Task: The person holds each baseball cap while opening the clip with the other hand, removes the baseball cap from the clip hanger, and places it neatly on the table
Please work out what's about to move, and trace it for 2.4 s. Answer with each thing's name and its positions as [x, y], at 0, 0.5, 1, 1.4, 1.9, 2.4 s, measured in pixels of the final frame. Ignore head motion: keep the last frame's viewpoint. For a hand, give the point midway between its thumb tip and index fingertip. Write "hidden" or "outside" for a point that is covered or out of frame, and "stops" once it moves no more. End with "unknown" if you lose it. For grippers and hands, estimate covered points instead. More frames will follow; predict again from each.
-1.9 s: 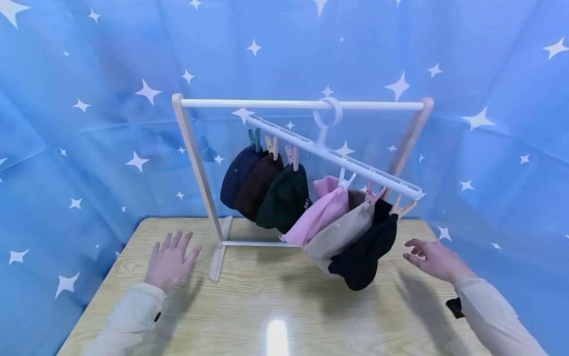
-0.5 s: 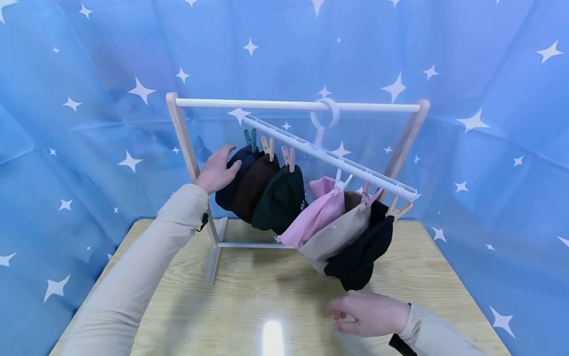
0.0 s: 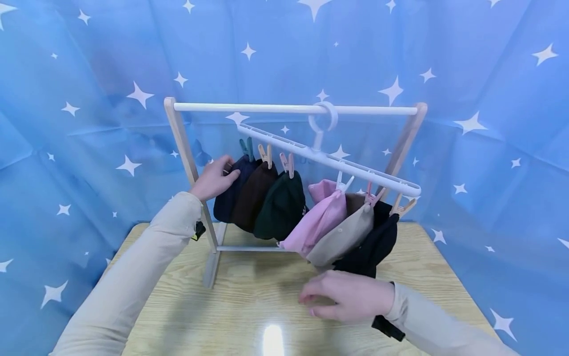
navy baseball cap: [231, 190] [226, 209] [223, 226] [218, 233] [217, 243] [212, 241]
left hand: [245, 169] [244, 184] [244, 198] [239, 209] [241, 214] [234, 207]
right hand: [310, 309] [279, 266] [254, 207] [246, 178] [239, 179] [229, 174]

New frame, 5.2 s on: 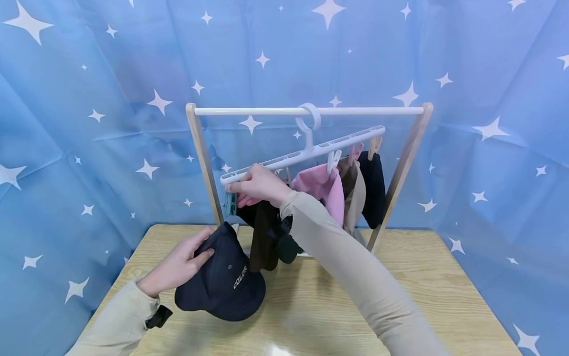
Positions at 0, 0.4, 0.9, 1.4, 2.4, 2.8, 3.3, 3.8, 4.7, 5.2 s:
navy baseball cap: [222, 277] [213, 277] [217, 282] [208, 290] [201, 296] [203, 297] [211, 300] stops
left hand: [225, 247] [213, 250] [207, 257] [191, 269] [180, 270] [182, 270] [193, 257] [248, 230] [275, 213] [277, 214]
right hand: [236, 195] [234, 192] [233, 194] [227, 190] [234, 189] [263, 155] [266, 162] [270, 165] [276, 165] [279, 176]

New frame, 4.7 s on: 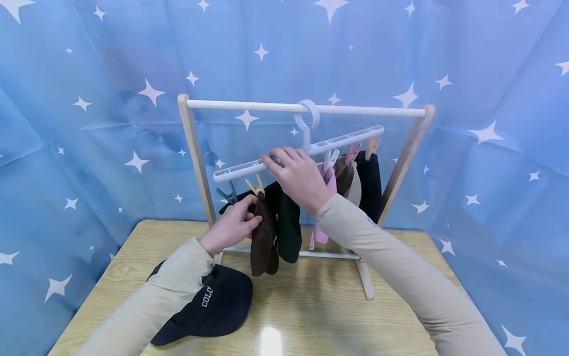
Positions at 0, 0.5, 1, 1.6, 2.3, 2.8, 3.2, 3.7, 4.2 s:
brown baseball cap: [261, 229] [261, 229] [263, 243] [256, 243] [252, 241] [254, 239] [256, 243] [254, 266] [239, 267]
left hand: [271, 213] [273, 213] [276, 220] [269, 224] [265, 222] [264, 222] [264, 226] [260, 244] [242, 242]
right hand: [273, 163] [277, 175] [261, 191] [257, 188] [254, 179] stops

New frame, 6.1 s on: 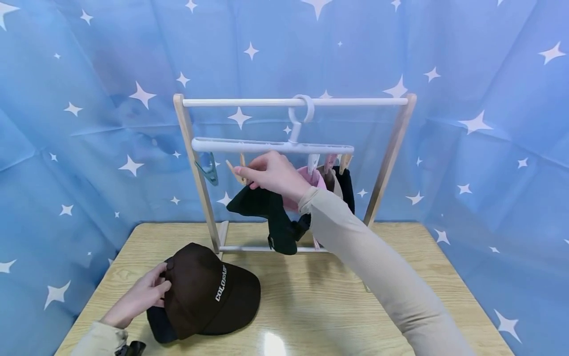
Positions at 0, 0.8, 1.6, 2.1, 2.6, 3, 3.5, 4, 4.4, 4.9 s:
brown baseball cap: [208, 292] [208, 293] [226, 300] stops
dark green baseball cap: [271, 215] [271, 215] [271, 215] [271, 215] [277, 219] [284, 219] [287, 224] [290, 227] [289, 229] [280, 228]
left hand: [181, 275] [177, 280] [192, 247] [244, 230] [282, 200] [282, 201] [285, 209] [284, 205] [288, 216] [276, 218]
right hand: [246, 174] [266, 144] [274, 154] [276, 155] [276, 156] [277, 157] [278, 155] [279, 166] [278, 174] [277, 172]

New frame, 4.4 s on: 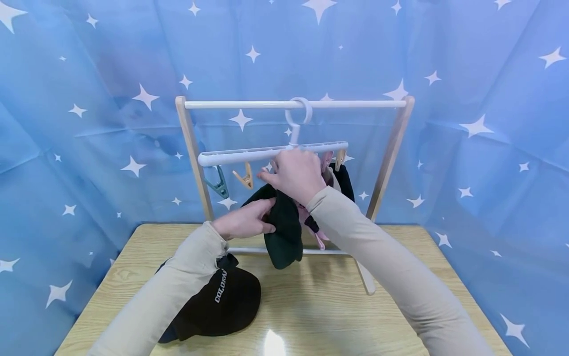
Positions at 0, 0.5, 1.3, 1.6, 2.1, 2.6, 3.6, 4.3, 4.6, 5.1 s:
dark green baseball cap: [283, 228] [273, 227] [274, 228] [276, 235] [272, 250] [258, 263] [230, 285] [222, 292] stops
left hand: [287, 218] [275, 219] [276, 214] [277, 215] [272, 228] [259, 239] [216, 260] [202, 269] stops

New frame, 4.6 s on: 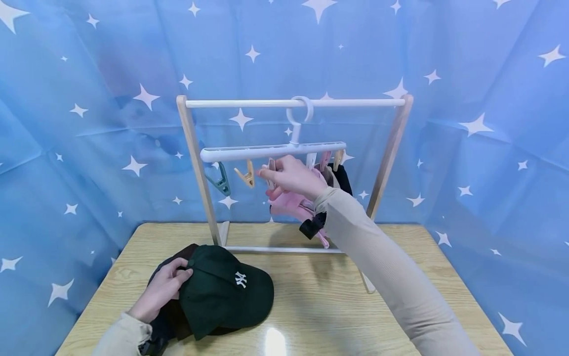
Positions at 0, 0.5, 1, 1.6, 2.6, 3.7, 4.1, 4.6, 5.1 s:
dark green baseball cap: [222, 291] [223, 291] [223, 289] [224, 290] [234, 299] stops
pink baseball cap: [292, 205] [292, 205] [292, 205] [292, 205] [292, 205] [292, 205] [313, 204] [314, 215] [314, 219]
left hand: [199, 269] [202, 267] [203, 268] [202, 266] [218, 240] [308, 209] [326, 198] [322, 201] [333, 191]
right hand: [269, 178] [287, 173] [332, 161] [344, 166] [365, 151] stops

